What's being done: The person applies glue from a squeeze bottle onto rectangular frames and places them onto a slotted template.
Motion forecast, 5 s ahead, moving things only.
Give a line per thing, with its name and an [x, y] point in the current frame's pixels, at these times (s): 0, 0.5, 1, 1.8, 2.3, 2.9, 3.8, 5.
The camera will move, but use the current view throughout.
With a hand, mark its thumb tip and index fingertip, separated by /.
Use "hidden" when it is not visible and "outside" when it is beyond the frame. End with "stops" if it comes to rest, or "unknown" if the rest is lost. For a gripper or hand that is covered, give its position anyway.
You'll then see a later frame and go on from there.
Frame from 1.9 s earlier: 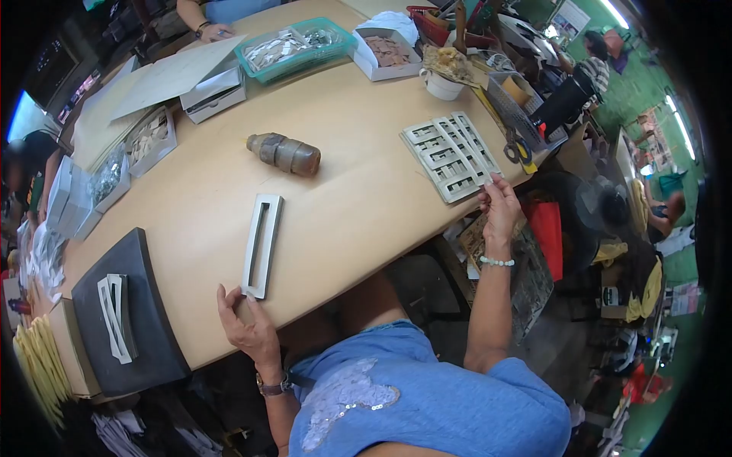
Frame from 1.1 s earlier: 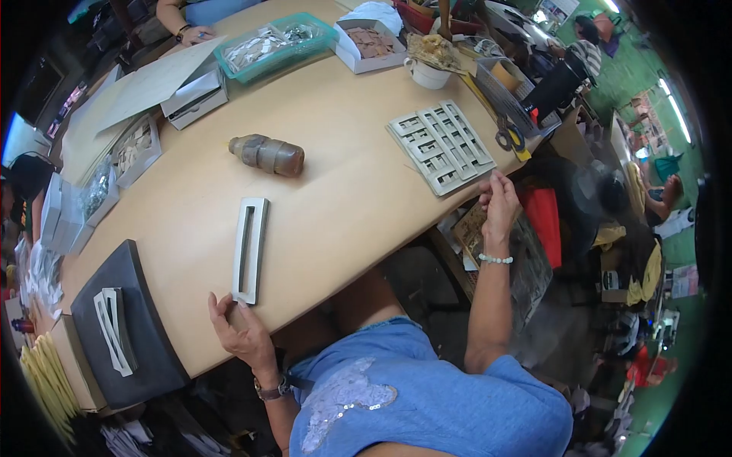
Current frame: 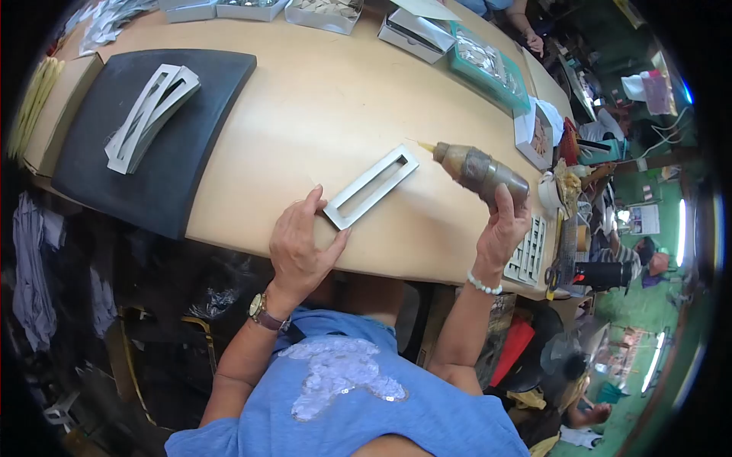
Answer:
brown glue squeeze bottle: [480, 173] [460, 169] [458, 167] [419, 215] [470, 187] [414, 233] [448, 138] [448, 138]
grey slotted rectangular frame: [371, 187] [371, 187] [371, 187] [371, 187] [371, 187] [371, 187] [369, 185] [516, 241]
left hand: [340, 230]/[319, 184] [338, 229]/[318, 185] [338, 229]/[319, 185] [337, 229]/[310, 180] [337, 229]/[314, 182] [326, 223]/[311, 184] stops
right hand: [498, 185]/[512, 174] [478, 171]/[491, 166] [477, 166]/[487, 164] [451, 211]/[452, 197] [491, 190]/[496, 187] [433, 235]/[449, 221] [422, 154]/[423, 147] [520, 278]/[523, 272]

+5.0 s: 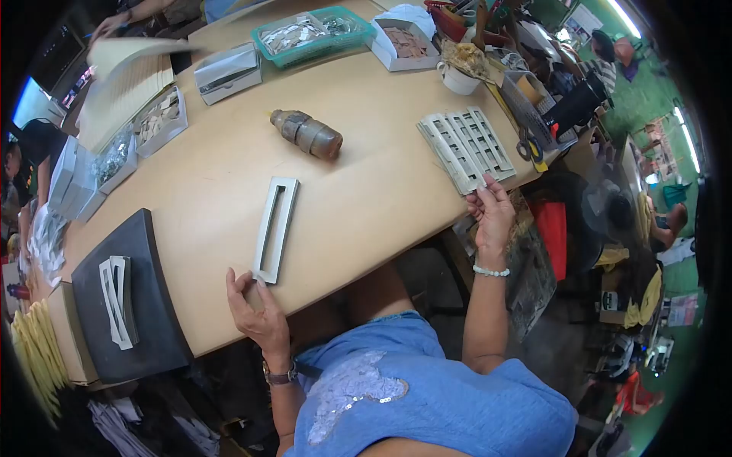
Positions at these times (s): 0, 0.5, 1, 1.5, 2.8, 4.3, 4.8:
brown glue squeeze bottle: [307, 135] [307, 135] [307, 135] [307, 135] [307, 135] [320, 153] [317, 171]
left hand: [257, 284]/[228, 268] [256, 284]/[229, 267] [260, 284]/[229, 269] [259, 283]/[231, 269] [268, 293]/[215, 275] [271, 285]/[225, 269] [271, 285]/[226, 268]
right hand: [480, 185]/[483, 175] [478, 183]/[482, 176] [411, 141]/[420, 112] [350, 136]/[340, 108] [301, 146]/[320, 109] [330, 142]/[348, 127] [322, 157]/[339, 144]

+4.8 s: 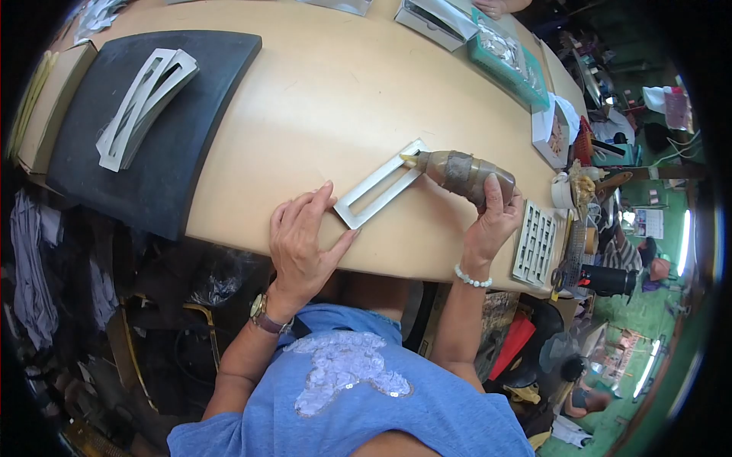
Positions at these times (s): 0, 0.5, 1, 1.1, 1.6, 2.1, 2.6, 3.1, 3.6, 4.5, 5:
brown glue squeeze bottle: [467, 177] [411, 222] [492, 194] [490, 192] [466, 204] [421, 242] [470, 128] [462, 132] stops
grey slotted rectangular frame: [381, 184] [381, 184] [381, 184] [381, 184] [381, 184] [381, 184] [381, 184] [385, 180] [518, 195] [540, 217] hidden
left hand: [349, 231]/[328, 181] [347, 232]/[327, 180] [348, 232]/[327, 183] [347, 231]/[328, 181] [348, 231]/[329, 181] [332, 224]/[322, 183] [339, 221]/[325, 182] [340, 222]/[328, 183] [336, 221]/[327, 185] [334, 218]/[325, 184] [330, 215]/[320, 185]
right hand: [490, 177]/[499, 176] [442, 221]/[456, 208] [522, 201]/[522, 196] [518, 198]/[518, 195] [494, 207]/[500, 198] [456, 236]/[456, 216] [476, 140]/[487, 142] [434, 163]/[435, 150] [559, 191]/[555, 183] [561, 228]/[558, 227] [549, 193]/[552, 188]

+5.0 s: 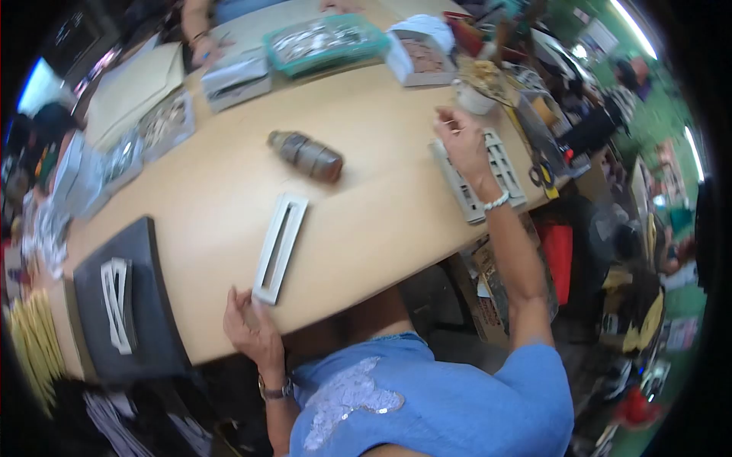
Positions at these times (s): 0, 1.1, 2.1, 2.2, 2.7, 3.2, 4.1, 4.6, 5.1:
brown glue squeeze bottle: [307, 157] [326, 178] [352, 172] [349, 173] [336, 167] [271, 175] [327, 179] stops
left hand: [252, 302]/[231, 288] [274, 304]/[229, 292] [285, 269]/[225, 233] [280, 297]/[221, 264] [268, 309]/[220, 288] [264, 314]/[227, 288] [271, 308]/[222, 289] stops
right hand: [431, 121]/[439, 110] [341, 180]/[359, 149] [388, 172]/[380, 161] [385, 172]/[380, 161] [367, 163]/[365, 154] [289, 158]/[285, 157] [341, 170]/[355, 155] [334, 167]/[351, 155] [333, 165]/[349, 150]

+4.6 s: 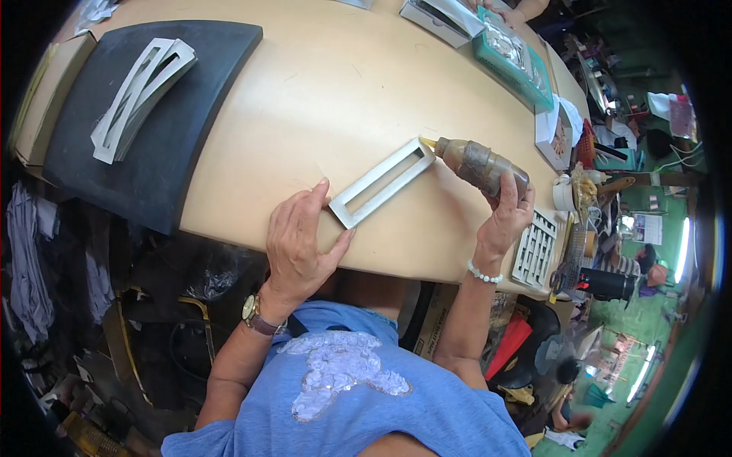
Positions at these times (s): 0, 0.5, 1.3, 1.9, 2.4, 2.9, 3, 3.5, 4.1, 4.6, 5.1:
brown glue squeeze bottle: [482, 168] [483, 167] [445, 196] [456, 214] [487, 188] [445, 220] [435, 231] [489, 150] [481, 136] stops
grey slotted rectangular frame: [382, 183] [382, 183] [382, 183] [382, 183] [382, 183] [382, 183] [382, 183] [382, 183] [387, 176] [504, 204] [538, 247]
left hand: [341, 230]/[324, 177] [341, 229]/[324, 177] [342, 230]/[324, 177] [343, 230]/[323, 176] [344, 230]/[325, 179] [343, 229]/[326, 178] [340, 227]/[323, 179] [332, 217]/[319, 176] [338, 220]/[324, 179] [333, 219]/[322, 179] [331, 217]/[323, 179]
right hand: [506, 172]/[511, 171] [504, 168]/[513, 167] [467, 194]/[481, 186] [494, 215]/[484, 202] [513, 195]/[513, 191] [471, 224]/[481, 210] [458, 233]/[472, 218] [501, 170]/[494, 161] [437, 153]/[432, 141] [546, 202]/[540, 196] [565, 254]/[560, 256]

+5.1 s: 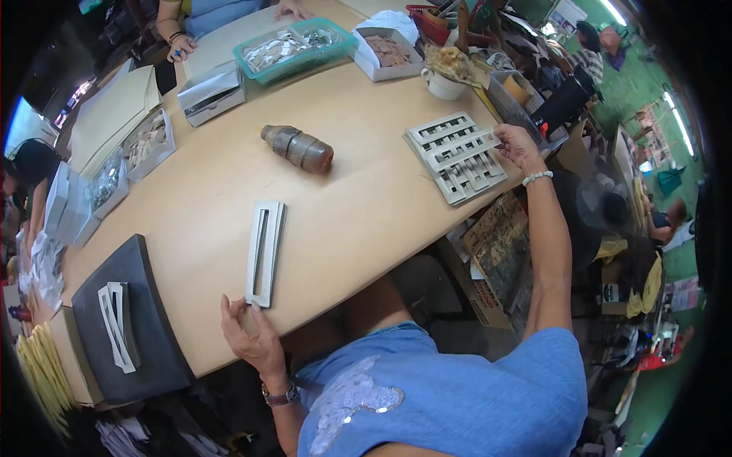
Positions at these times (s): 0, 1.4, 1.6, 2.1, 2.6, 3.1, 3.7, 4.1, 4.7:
brown glue squeeze bottle: [299, 149] [297, 147] [308, 132] [323, 171] [326, 177] [308, 178] [306, 176] [304, 181] [293, 239]
grey slotted rectangular frame: [463, 149] [436, 168] hidden hidden hidden hidden hidden hidden hidden
left hand: [251, 309]/[222, 295] [265, 308]/[220, 298] [264, 308]/[219, 298] [265, 299]/[211, 286] [285, 248]/[232, 220] [270, 312]/[215, 299] stops
right hand: [494, 127]/[492, 132] [300, 162]/[318, 127] [332, 147]/[343, 117] [346, 159]/[350, 144] [349, 165]/[352, 148] [319, 168]/[332, 149] [314, 165]/[326, 148] [312, 174]/[324, 150] [301, 236]/[309, 202]

